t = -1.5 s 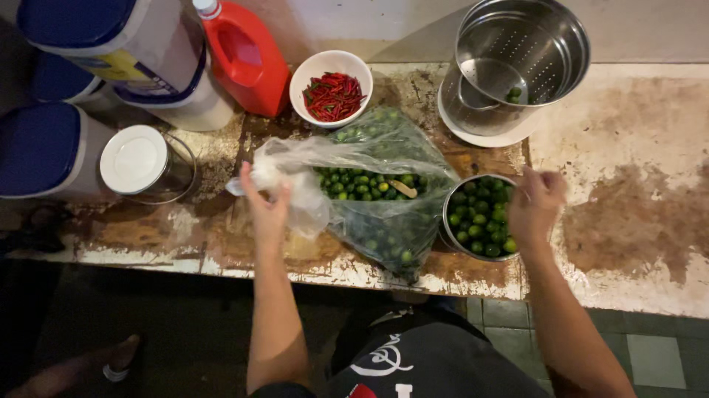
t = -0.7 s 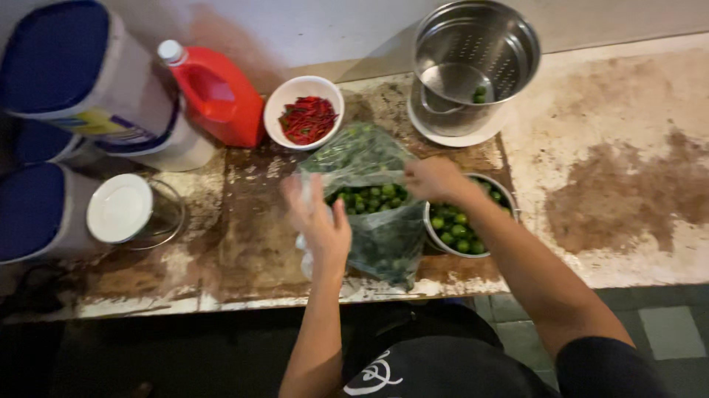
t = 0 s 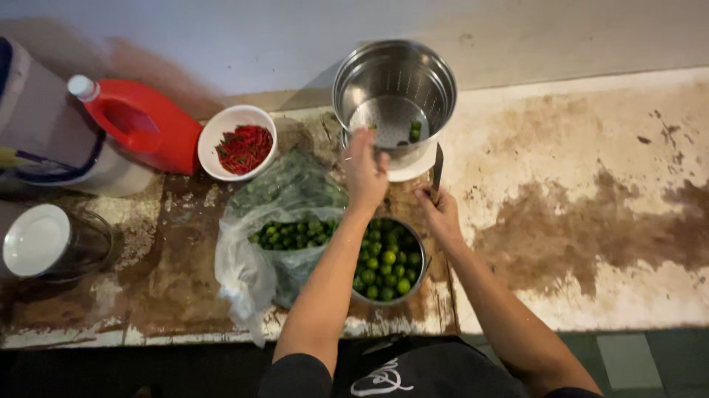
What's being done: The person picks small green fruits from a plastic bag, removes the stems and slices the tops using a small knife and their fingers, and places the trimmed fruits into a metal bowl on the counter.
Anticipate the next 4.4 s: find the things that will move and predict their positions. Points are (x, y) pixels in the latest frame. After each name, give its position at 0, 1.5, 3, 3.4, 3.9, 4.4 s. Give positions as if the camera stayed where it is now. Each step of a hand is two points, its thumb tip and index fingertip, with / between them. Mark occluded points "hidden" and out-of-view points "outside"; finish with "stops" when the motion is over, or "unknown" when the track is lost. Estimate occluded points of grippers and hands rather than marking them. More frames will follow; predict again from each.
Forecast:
small knife with wooden handle: (436, 177) (491, 199) hidden (439, 203) (437, 179) (443, 181)
perforated steel steamer pot: (393, 105) (458, 131) (460, 117) stops
white plate: (399, 161) (468, 184) (482, 175) stops
small green citrus fruit: hidden hidden (445, 211) (440, 201) (438, 181) (445, 183)
left hand: (381, 158)/(371, 138) (434, 185)/(439, 181) (450, 220)/(450, 205) (438, 210)/(434, 196) (437, 188)/(430, 180) (438, 187)/(435, 181)
right hand: (420, 193)/(419, 190) (469, 205)/(466, 203) (472, 217)/(470, 197) (449, 217)/(448, 191) (452, 195)/(443, 174) (457, 197)/(450, 175)

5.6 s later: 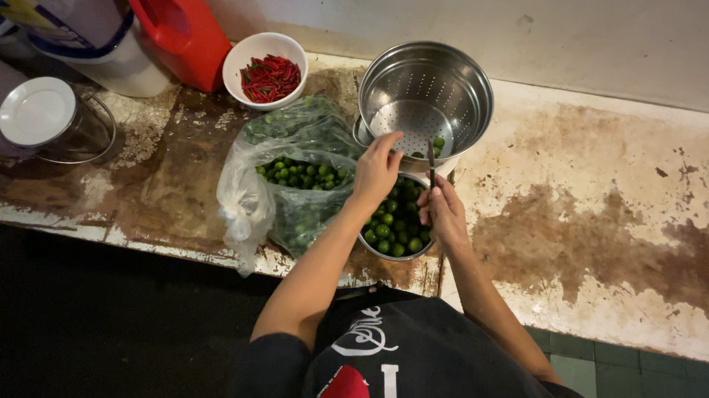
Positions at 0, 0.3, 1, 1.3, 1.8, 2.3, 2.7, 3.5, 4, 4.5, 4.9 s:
small knife with wooden handle: (432, 172) (444, 170) (397, 184) (398, 182) (398, 178) (402, 179) (414, 174) (422, 163) (393, 162) stops
small green citrus fruit: hidden hidden (406, 182) (403, 180) (403, 177) (409, 178) (399, 157) (416, 122) stops
left hand: (401, 154)/(400, 139) (409, 198)/(416, 181) (401, 192)/(398, 179) (402, 192)/(398, 179) (402, 188)/(396, 180) (410, 189)/(406, 180) (400, 166)/(399, 149) (383, 188)/(386, 177) (399, 168)/(395, 154) (404, 171)/(396, 161) (402, 168)/(398, 163)
right hand: (437, 189)/(429, 175) (442, 187)/(434, 173) (411, 201)/(411, 174) (411, 200)/(409, 176) (414, 198)/(410, 175) (418, 192)/(414, 178) (420, 186)/(420, 163) (425, 173)/(413, 159) (409, 185)/(409, 154) (413, 185)/(408, 157) (416, 186)/(410, 162)

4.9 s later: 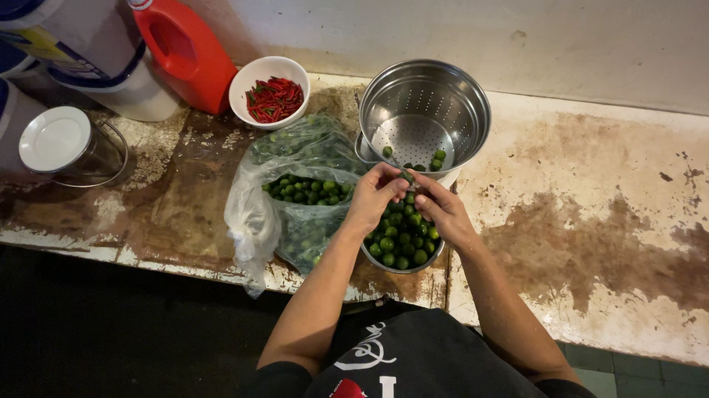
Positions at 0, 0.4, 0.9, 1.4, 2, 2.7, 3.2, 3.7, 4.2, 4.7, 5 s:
small knife with wooden handle: (400, 175) (410, 180) (430, 149) (416, 165) (395, 158) (404, 159) (429, 154) (435, 150) (406, 174) (394, 170) (391, 171)
small green citrus fruit: (407, 177) (412, 169) (425, 149) hidden hidden hidden hidden hidden hidden hidden hidden
small green citrus fruit: hidden hidden hidden (403, 161) (404, 165) (414, 168) (421, 155) hidden hidden hidden hidden
left hand: (404, 182)/(400, 176) (401, 177)/(398, 170) (404, 200)/(400, 187) (401, 169)/(400, 155) (397, 169)/(395, 165) (408, 173)/(407, 165) (403, 188)/(400, 180) (404, 194)/(403, 185) (399, 180)/(399, 166) stops
right hand: (418, 199)/(412, 175) (422, 183)/(419, 167) (430, 163)/(435, 155) (423, 174)/(419, 154) (412, 183)/(410, 157) (420, 181)/(415, 166) (427, 168)/(433, 156) (434, 166)/(435, 152) (412, 189)/(410, 162) stops

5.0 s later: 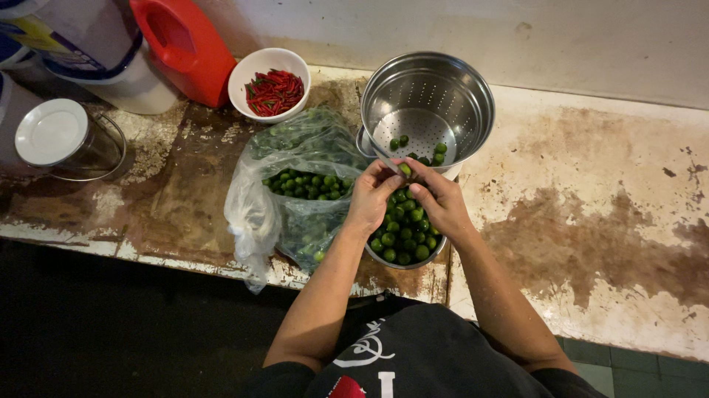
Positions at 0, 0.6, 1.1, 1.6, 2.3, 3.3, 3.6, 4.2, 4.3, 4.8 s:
small knife with wooden handle: (392, 166) (396, 168) (417, 159) (444, 152) (404, 172) (398, 164) (396, 164) (402, 171) (403, 171) (434, 154)
small green citrus fruit: (404, 169) (407, 168) (415, 162) (419, 159) hidden hidden hidden hidden hidden hidden
small green citrus fruit: hidden hidden hidden hidden (401, 167) (408, 169) (406, 168) (409, 174) (411, 175) (426, 157)
left hand: (400, 177)/(400, 165) (398, 174)/(401, 170) (407, 180)/(406, 171) (414, 197)/(410, 186) (400, 176)/(398, 160) (403, 176)/(403, 164) (403, 175)/(402, 169) (404, 178)/(404, 175) (406, 179)/(405, 175) (412, 205)/(412, 193)
right hand: (412, 186)/(411, 160) (416, 184)/(411, 163) (426, 171)/(423, 160) (431, 163)/(432, 156) (416, 184)/(410, 161) (415, 187)/(413, 162) (415, 186)/(412, 161) (419, 185)/(413, 170) (419, 185)/(413, 171) (435, 165)/(439, 159)

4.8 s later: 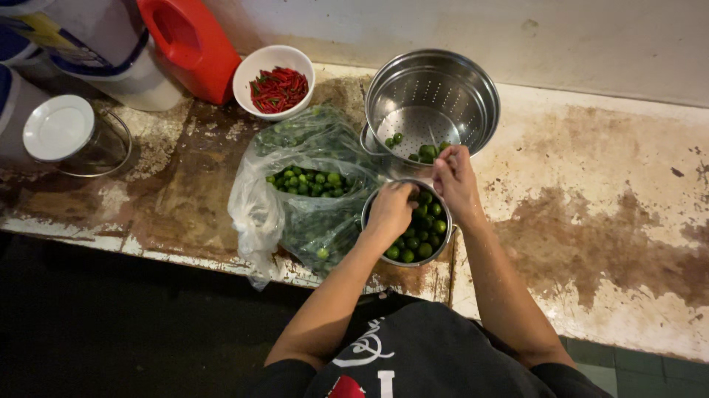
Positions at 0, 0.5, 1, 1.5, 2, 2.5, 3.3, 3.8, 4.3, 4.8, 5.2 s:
small knife with wooden handle: (435, 149) (433, 154) (411, 180) (393, 173) (392, 165) (394, 168) (436, 145) (416, 181) (401, 172) stops
left hand: (414, 201)/(414, 189) (407, 205)/(410, 192) (403, 188)/(404, 168) (402, 185)/(400, 171) (398, 177)/(398, 172) (402, 179)/(401, 172) (423, 199)/(421, 188) (403, 181)/(406, 169) (408, 183)/(404, 172) (407, 180)/(406, 167) (403, 177)/(405, 172)
right hand: (437, 160)/(441, 154) (438, 169)/(434, 154) (422, 191)/(413, 173) (413, 196)/(412, 168) (414, 189)/(410, 164) (413, 185)/(408, 172) (439, 160)/(436, 146) (428, 188)/(419, 172) (420, 194)/(418, 168) stops

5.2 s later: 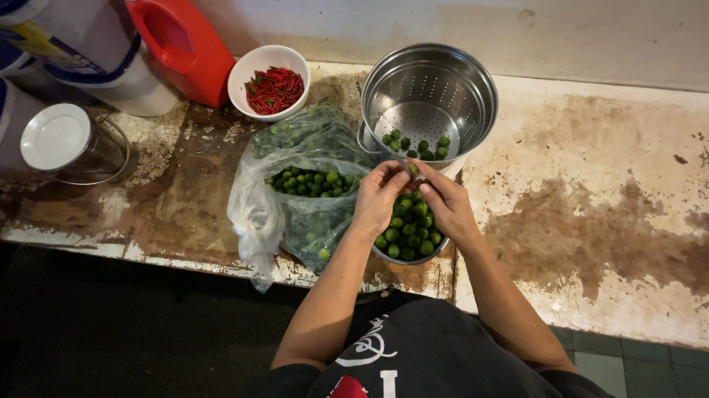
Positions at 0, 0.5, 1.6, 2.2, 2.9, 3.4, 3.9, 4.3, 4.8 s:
small knife with wooden handle: (403, 164) (408, 164) (438, 152) (398, 168) (405, 169) (416, 162) (439, 143) (436, 143) (419, 161)
small green citrus fruit: hidden hidden (387, 189) (405, 170) (411, 172) (415, 162) hidden hidden hidden
left hand: (406, 174)/(408, 169) (410, 175)/(410, 168) (386, 199)/(389, 180) (403, 180)/(402, 164) (407, 178)/(402, 171) (407, 184)/(404, 170) (408, 206)/(403, 195) (403, 166)/(408, 155) (405, 165)/(406, 148)
right hand: (422, 187)/(417, 161) (424, 182)/(419, 165) (433, 161)/(431, 151) (413, 187)/(410, 164) (418, 183)/(413, 169) (424, 172)/(424, 162) (439, 154)/(445, 151) (436, 156)/(442, 151) (424, 171)/(423, 152)

